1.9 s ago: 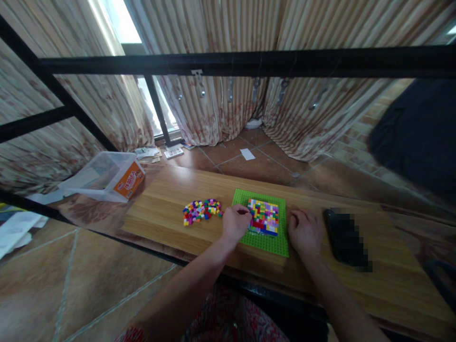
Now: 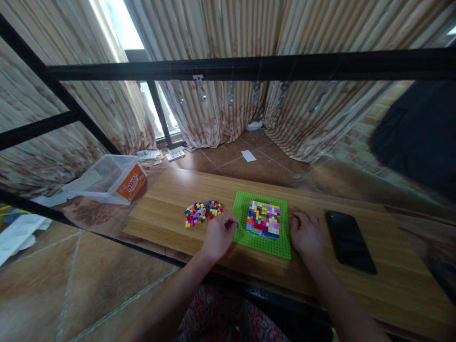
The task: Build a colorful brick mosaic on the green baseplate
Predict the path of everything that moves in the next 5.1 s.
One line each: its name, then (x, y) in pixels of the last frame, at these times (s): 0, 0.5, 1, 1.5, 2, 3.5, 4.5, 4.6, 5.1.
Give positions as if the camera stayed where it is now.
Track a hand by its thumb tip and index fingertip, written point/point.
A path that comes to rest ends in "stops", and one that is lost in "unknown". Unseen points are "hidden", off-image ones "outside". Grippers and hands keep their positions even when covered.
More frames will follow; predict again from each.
small blue brick: (236, 225) (236, 227) (233, 224) (231, 224) (241, 219) (253, 217) hidden hidden hidden
left hand: (233, 224)/(238, 227) (231, 230)/(240, 224) (232, 224)/(239, 224) (233, 227)/(238, 225) (240, 218)/(245, 218) (249, 219)/(254, 220) (206, 226)/(210, 225) (204, 226)/(209, 225) (211, 219)/(213, 222)

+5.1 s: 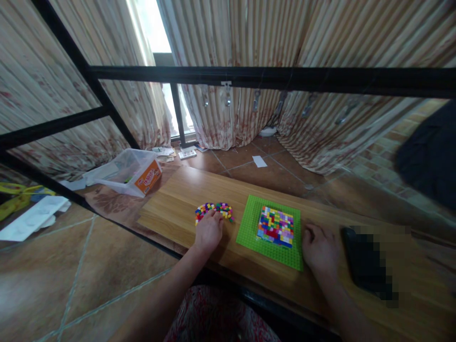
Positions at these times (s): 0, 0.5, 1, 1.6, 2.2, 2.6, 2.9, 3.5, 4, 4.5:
small purple brick: hidden (245, 234) (260, 225) (263, 223) (261, 221) (261, 222) hidden hidden hidden hidden
small dark brick: hidden hidden hidden hidden hidden hidden hidden hidden (228, 219) (257, 226)
left hand: (221, 221)/(223, 223) (249, 234)/(253, 235) (257, 227)/(262, 227) (262, 223)/(262, 223) (259, 220)/(262, 222) (259, 220)/(262, 223) (258, 221)/(261, 224) (227, 223)/(230, 224) (228, 224)/(231, 225) (258, 227)/(263, 228)

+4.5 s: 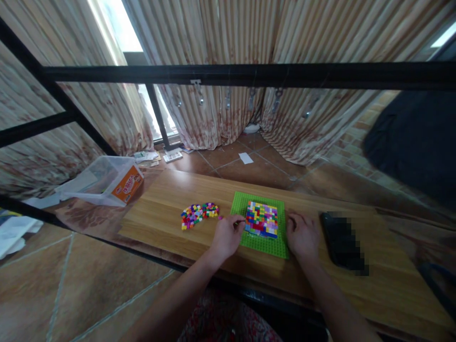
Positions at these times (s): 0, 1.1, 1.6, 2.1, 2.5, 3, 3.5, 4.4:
small pink brick: hidden hidden hidden hidden (220, 219) (220, 219) (220, 219) (217, 252)
left hand: (243, 223)/(249, 224) (245, 218)/(249, 222) (248, 220)/(248, 220) (234, 214)/(232, 221) (162, 210)/(164, 208) (178, 198)/(179, 194) stops
right hand: (291, 221)/(290, 217) (291, 221)/(289, 218) (291, 221)/(289, 218) (291, 221)/(288, 218) (285, 224)/(284, 217) (283, 228)/(284, 219) (243, 207)/(248, 199) (218, 251)/(213, 252)

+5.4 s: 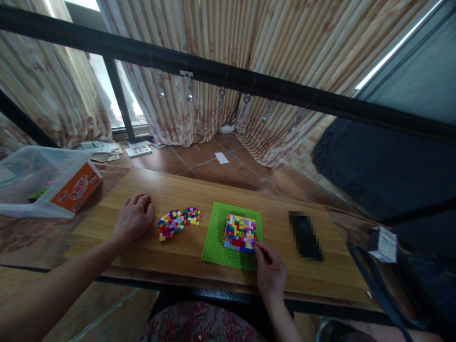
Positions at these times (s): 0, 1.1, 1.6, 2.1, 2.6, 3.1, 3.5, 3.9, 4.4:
small orange brick: hidden hidden hidden hidden (198, 225) (195, 224) (190, 252) (199, 257) (198, 259)
right hand: (257, 249)/(255, 245) (256, 239)/(255, 243) (260, 241)/(257, 245) (224, 251)/(219, 249) (198, 229)/(194, 223) (198, 227)/(194, 228) (195, 257)/(187, 254) (201, 262)/(194, 260) (201, 264)/(194, 265)

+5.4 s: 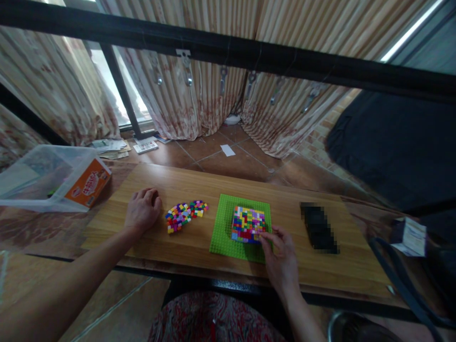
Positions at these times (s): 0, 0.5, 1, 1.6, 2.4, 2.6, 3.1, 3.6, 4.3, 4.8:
small magenta brick: hidden hidden hidden hidden (206, 209) (206, 209) (206, 209) (206, 208) (201, 219) (198, 219)
right hand: (264, 237)/(260, 235) (263, 236)/(260, 233) (261, 234)/(264, 228) (260, 233)/(262, 228) (262, 229)/(264, 229) (262, 230)/(263, 230) (221, 210)/(213, 204) (208, 210)/(204, 211) (200, 221)/(199, 220) (201, 221)/(195, 218)

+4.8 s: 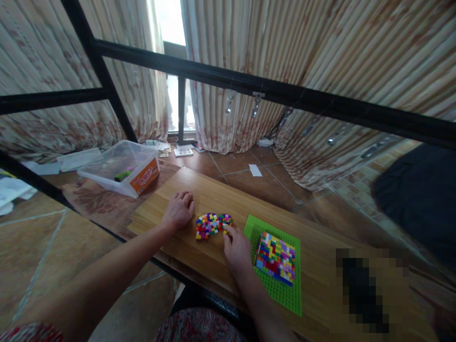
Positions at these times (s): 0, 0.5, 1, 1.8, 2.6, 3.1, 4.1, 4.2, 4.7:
small magenta brick: (225, 232) (247, 261) (290, 270) (285, 261) (292, 269) (288, 267) hidden hidden hidden
right hand: (228, 235)/(222, 230) (247, 264)/(243, 260) (292, 275)/(287, 268) (290, 272)/(282, 255) (293, 269)/(294, 265) (289, 265)/(291, 262) (231, 257)/(225, 252) (220, 250)/(213, 247) (209, 243)/(205, 245)

